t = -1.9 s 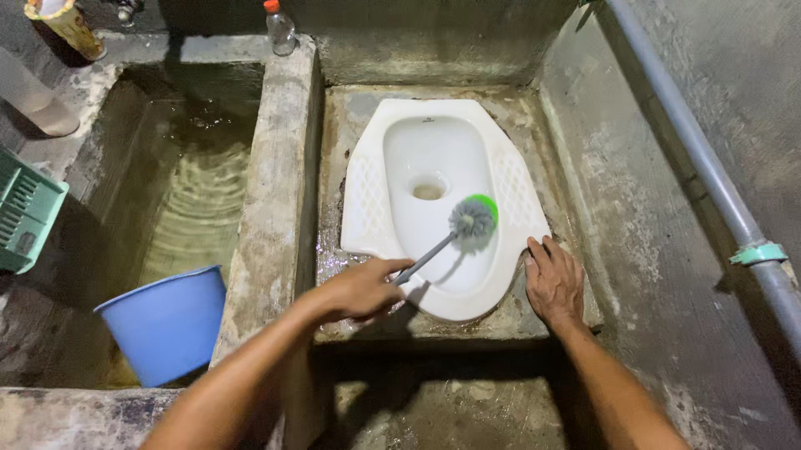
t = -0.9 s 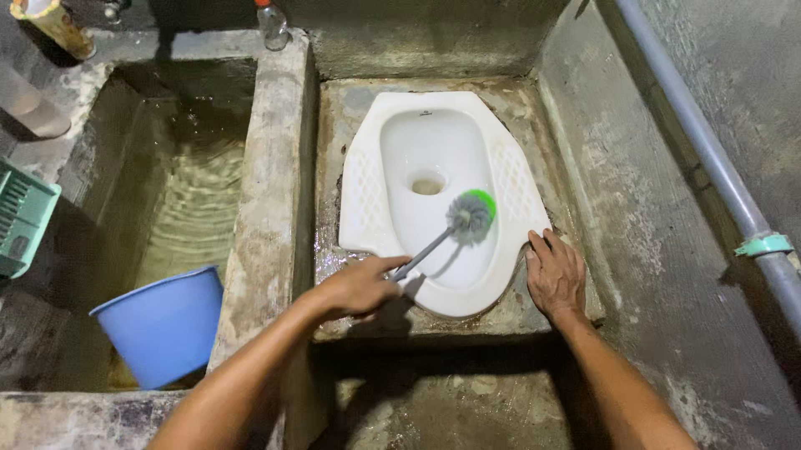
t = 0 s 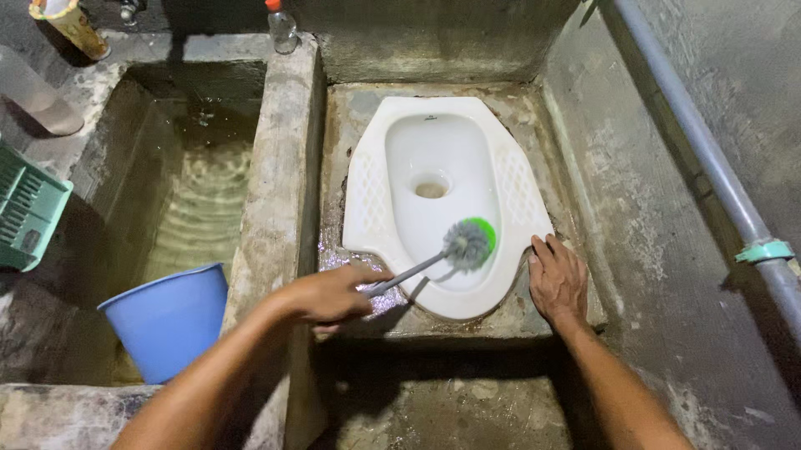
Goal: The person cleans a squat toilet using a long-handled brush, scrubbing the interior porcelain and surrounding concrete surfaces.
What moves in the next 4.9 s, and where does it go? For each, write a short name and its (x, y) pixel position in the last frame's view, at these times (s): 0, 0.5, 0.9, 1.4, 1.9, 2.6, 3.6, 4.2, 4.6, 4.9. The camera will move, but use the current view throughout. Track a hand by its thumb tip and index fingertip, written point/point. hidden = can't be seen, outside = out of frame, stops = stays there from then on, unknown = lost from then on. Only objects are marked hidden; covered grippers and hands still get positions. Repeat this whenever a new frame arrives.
grey and green toilet brush: (436, 259) (451, 224) (427, 271) (442, 248) (454, 216) (461, 214) (437, 278) (442, 247) (443, 267) (451, 277)
left hand: (365, 307)/(390, 276) (420, 279)/(425, 249) (340, 315)/(371, 280) (375, 295)/(394, 264) (431, 273)/(435, 242) (438, 271)/(443, 239) (373, 330)/(408, 300) (427, 287)/(432, 280) (443, 298)/(448, 306) (448, 294)/(456, 295)
right hand: (534, 259)/(537, 238) (536, 257)/(540, 237) (531, 259)/(534, 239) (536, 257)/(540, 237) (536, 257)/(540, 237) (540, 257)/(544, 236) (534, 257)/(538, 237) (533, 258)/(537, 241) (470, 321)/(464, 292) (448, 352)/(444, 321)

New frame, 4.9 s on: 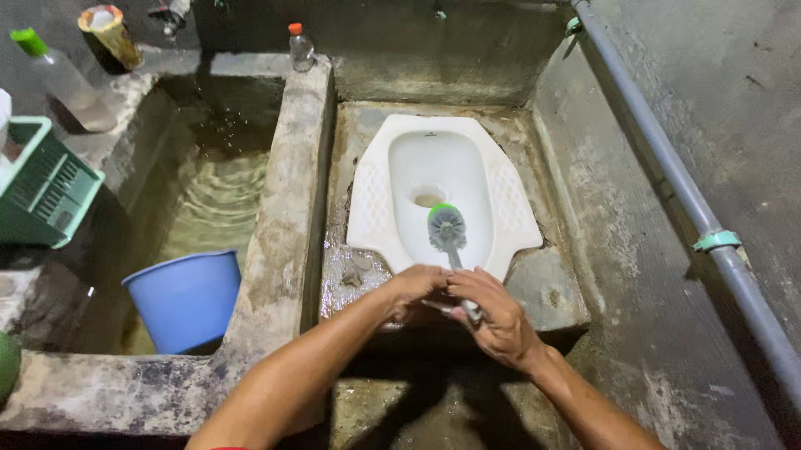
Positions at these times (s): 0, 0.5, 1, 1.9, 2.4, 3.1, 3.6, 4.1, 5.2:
grey and green toilet brush: (454, 260) (457, 231) (448, 222) (460, 245) (456, 232) (448, 242) (451, 243) (461, 217) (439, 213)
left hand: (451, 280)/(457, 283) (366, 236)/(364, 218) (356, 254)/(363, 247) (361, 262)/(363, 252) (363, 260)/(364, 249) stops
right hand: (452, 317)/(449, 290) (480, 257)/(471, 253) (475, 235)/(468, 238) (508, 232)/(496, 243) (500, 228)/(489, 236) (483, 244)/(473, 251) (488, 242)/(478, 249) (495, 250)/(493, 239) (460, 260)/(460, 240)

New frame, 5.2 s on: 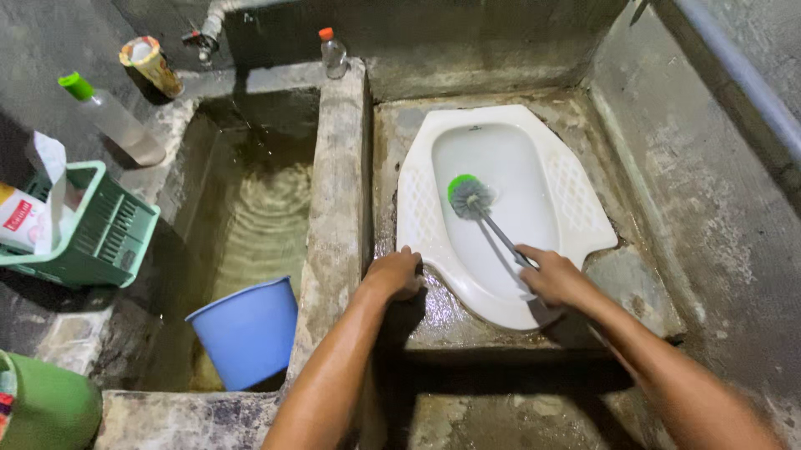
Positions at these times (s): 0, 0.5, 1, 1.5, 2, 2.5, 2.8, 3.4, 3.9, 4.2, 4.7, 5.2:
grey and green toilet brush: (493, 225) (490, 218) (521, 277) (500, 213) (497, 197) (485, 183) (483, 174) (484, 175) (485, 173) (509, 169) (488, 176) (522, 246)
right hand: (524, 277)/(520, 252) (523, 273)/(521, 246) (592, 336)/(574, 302) (535, 257)/(524, 227) (534, 223)/(531, 198) (500, 170)/(500, 172) (502, 157)/(499, 163) (500, 151)/(497, 157) (491, 148)/(490, 151) (539, 137)/(534, 147) (516, 151)/(514, 160) (580, 297)/(577, 279)

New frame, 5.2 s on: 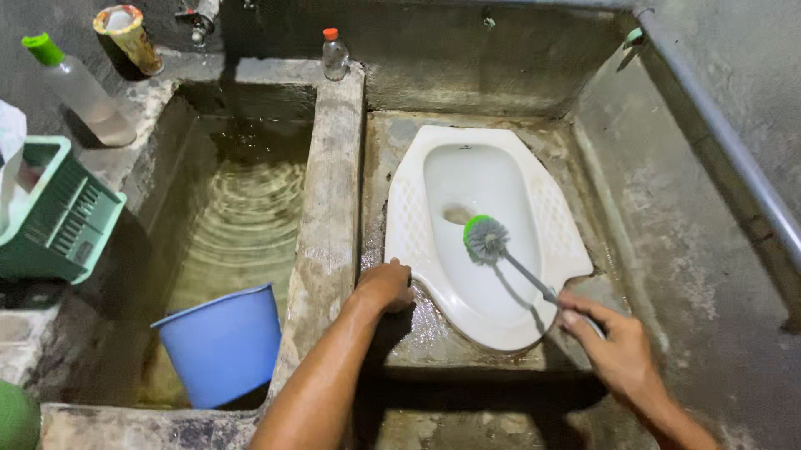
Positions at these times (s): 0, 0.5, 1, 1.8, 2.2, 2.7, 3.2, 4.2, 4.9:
grey and green toilet brush: (516, 264) (498, 266) (461, 248) (414, 266) (428, 226) (420, 209) (437, 232) (436, 253) (414, 225)
left hand: (411, 293)/(403, 277) (407, 303)/(406, 285) (375, 226)/(380, 202) (345, 232)/(348, 213) (346, 226)/(349, 206) (346, 232)/(348, 203) (350, 228)/(351, 204) (347, 228)/(346, 201) (347, 230)/(345, 202)
right hand: (570, 316)/(566, 299) (546, 333)/(551, 314) (513, 344)/(514, 312) (466, 361)/(457, 332) (465, 320)/(464, 287) (464, 289)/(457, 257) (489, 315)/(475, 278) (495, 345)/(479, 301) (462, 300)/(451, 265)

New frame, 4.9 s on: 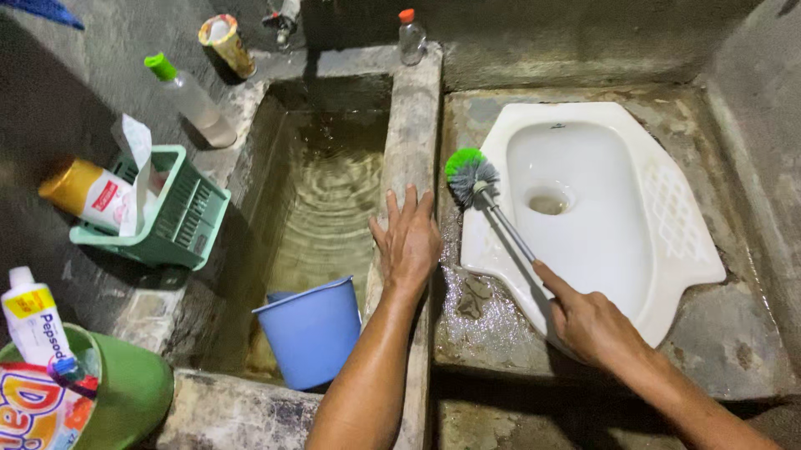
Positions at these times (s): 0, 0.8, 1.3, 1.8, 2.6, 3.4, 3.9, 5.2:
grey and green toilet brush: (498, 214) (506, 136) (494, 156) (481, 173) (465, 134) (464, 158) (472, 189) (474, 257)
left hand: (427, 220)/(425, 191) (423, 220)/(422, 193) (423, 218)/(423, 190) (422, 219)/(423, 191) (423, 218)/(424, 192) (422, 217)/(423, 191) (425, 221)/(424, 193) (430, 289)/(418, 259)
right hand: (551, 299)/(539, 258) (534, 204)/(524, 170) (521, 230)/(513, 197) (508, 249)/(507, 213) (488, 200)/(482, 169) (484, 231)/(483, 198) (495, 274)/(496, 237) (502, 353)/(501, 309)

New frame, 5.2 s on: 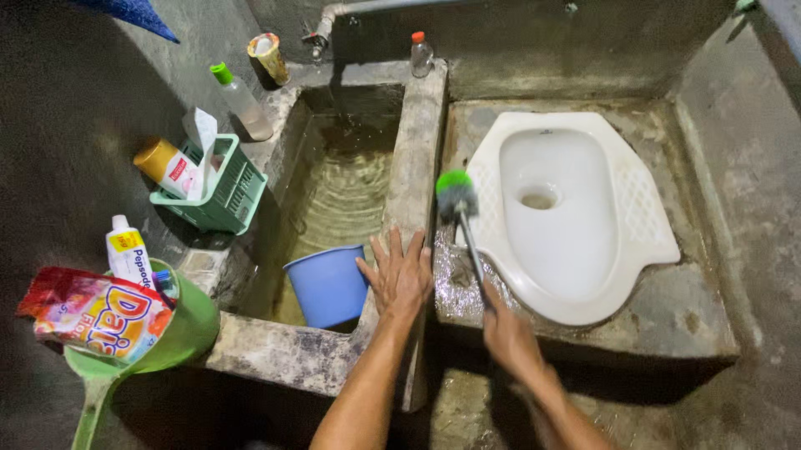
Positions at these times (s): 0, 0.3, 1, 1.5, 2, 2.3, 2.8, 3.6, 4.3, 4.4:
grey and green toilet brush: (467, 233) (463, 185) (469, 186) (463, 254) (460, 201) (464, 203) (460, 263) (466, 304) (467, 270) (463, 256)
left hand: (427, 253)/(418, 230) (427, 258)/(417, 233) (426, 281)/(411, 250) (419, 278)/(409, 250) (422, 276)/(410, 248) (422, 279)/(411, 251) (420, 279)/(410, 251) (423, 328)/(403, 290) stops
right hand: (489, 313)/(490, 278) (485, 261)/(482, 231) (490, 247)/(487, 215) (493, 337)/(492, 300) (484, 276)/(481, 242) (490, 267)/(487, 235) (492, 356)/(491, 315) (503, 400)/(503, 354) (499, 355)/(507, 321) (491, 338)/(497, 306)

